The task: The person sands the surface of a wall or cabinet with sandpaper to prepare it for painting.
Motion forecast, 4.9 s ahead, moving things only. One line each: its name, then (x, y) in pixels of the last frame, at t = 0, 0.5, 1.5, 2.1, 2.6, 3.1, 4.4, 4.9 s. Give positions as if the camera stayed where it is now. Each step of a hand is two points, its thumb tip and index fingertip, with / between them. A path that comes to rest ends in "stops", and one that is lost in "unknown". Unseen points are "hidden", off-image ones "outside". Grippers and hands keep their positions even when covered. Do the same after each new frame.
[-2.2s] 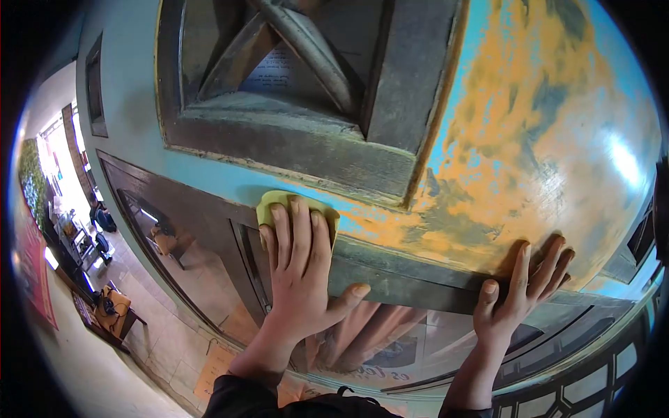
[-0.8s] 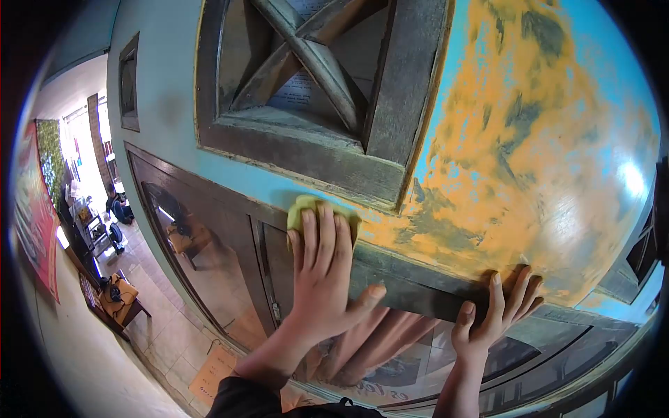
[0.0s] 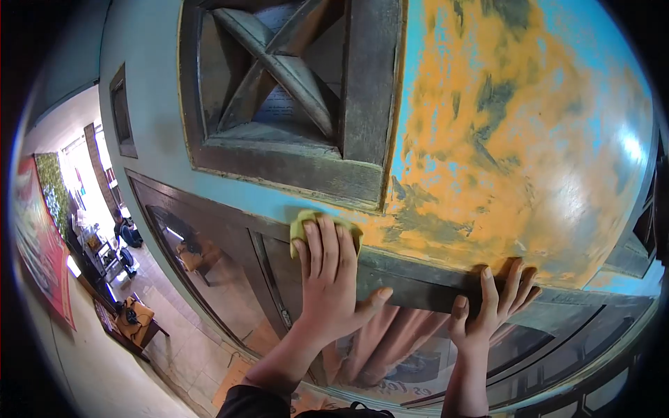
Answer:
yellow-green sandpaper sheet: (325, 236) (326, 220) (484, 253) (518, 199) (500, 205) (416, 211) (404, 235) (392, 227)
left hand: (390, 288)/(337, 225) (391, 277)/(342, 211) (419, 286)/(418, 263) (371, 272)/(358, 237) (325, 244)/(312, 207) (312, 237)/(293, 197) (314, 242)/(304, 204) unknown
right hand: (461, 296)/(480, 268) (460, 296)/(484, 267) (439, 304)/(450, 260) (455, 259)/(474, 202) (425, 260)/(452, 204) (360, 274)/(362, 226) (351, 282)/(357, 242) (339, 277)/(344, 237)

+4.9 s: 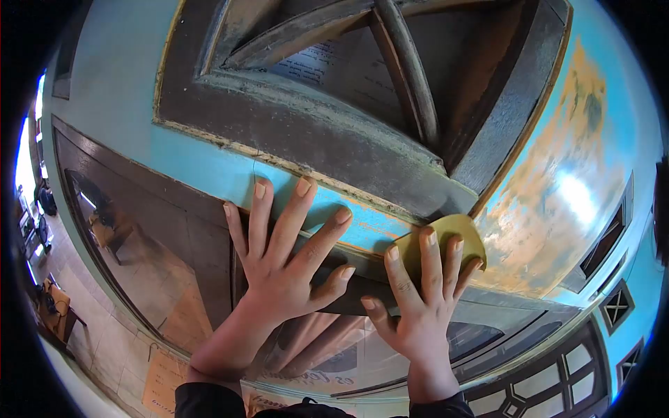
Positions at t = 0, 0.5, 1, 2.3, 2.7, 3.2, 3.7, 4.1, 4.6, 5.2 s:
yellow-green sandpaper sheet: (439, 248) (442, 248) (445, 249) (509, 281) (539, 279) (547, 285) (544, 297) (541, 300) (556, 289) (541, 302)

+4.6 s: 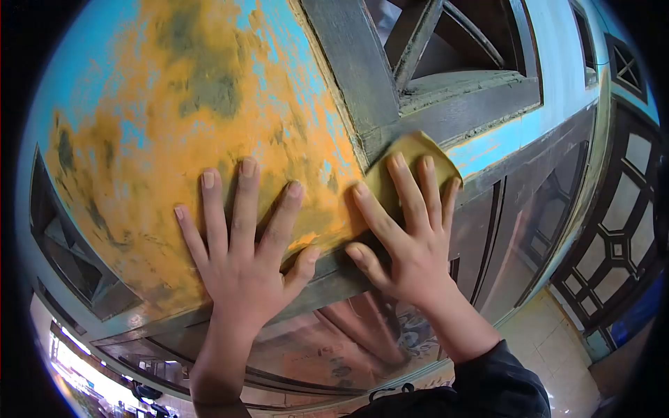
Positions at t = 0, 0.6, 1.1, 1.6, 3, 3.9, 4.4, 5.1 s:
yellow-green sandpaper sheet: (410, 176) (421, 207) (424, 173) (437, 194) (495, 163) (546, 133) (521, 147) (529, 138)
left hand: (306, 244)/(289, 182) (319, 238)/(298, 175) (338, 238)/(325, 178) (335, 240)/(317, 184) (333, 240)/(310, 183) (335, 246)/(312, 191) (389, 246)/(420, 198) (355, 268)/(382, 207)
right hand: (349, 245)/(353, 188) (368, 266)/(372, 219) (369, 241)/(372, 185) (388, 253)/(391, 205) (441, 222)/(460, 167) (510, 156)/(530, 121) (479, 194)/(498, 145) (494, 178)/(507, 132)

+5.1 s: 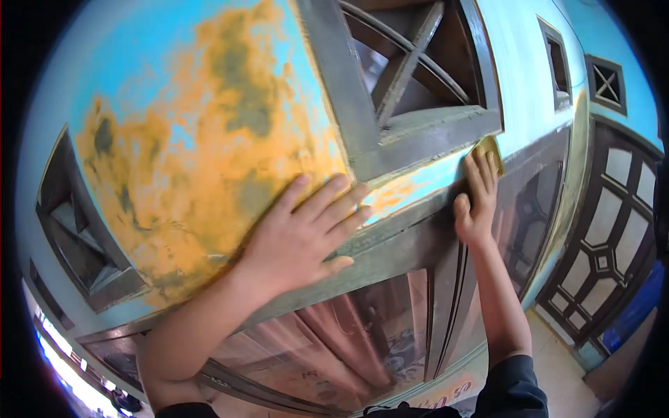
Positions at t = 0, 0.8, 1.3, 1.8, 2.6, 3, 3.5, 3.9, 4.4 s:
yellow-green sandpaper sheet: (485, 159) (202, 179) (172, 169) (163, 67) (192, 183) (180, 192) (178, 203) (179, 162) (181, 156)
left hand: (344, 262)/(365, 212) (134, 141)/(119, 101) (125, 192)/(112, 149) (127, 191)/(111, 150) (126, 196)/(109, 155) stops
right hand: (456, 193)/(467, 156) (203, 275)/(179, 211) (186, 244)/(156, 195) (163, 144)/(147, 85) (207, 261)/(177, 213) (202, 280)/(174, 222) (198, 280)/(170, 224) (194, 212)/(185, 190) (202, 196)/(167, 180)

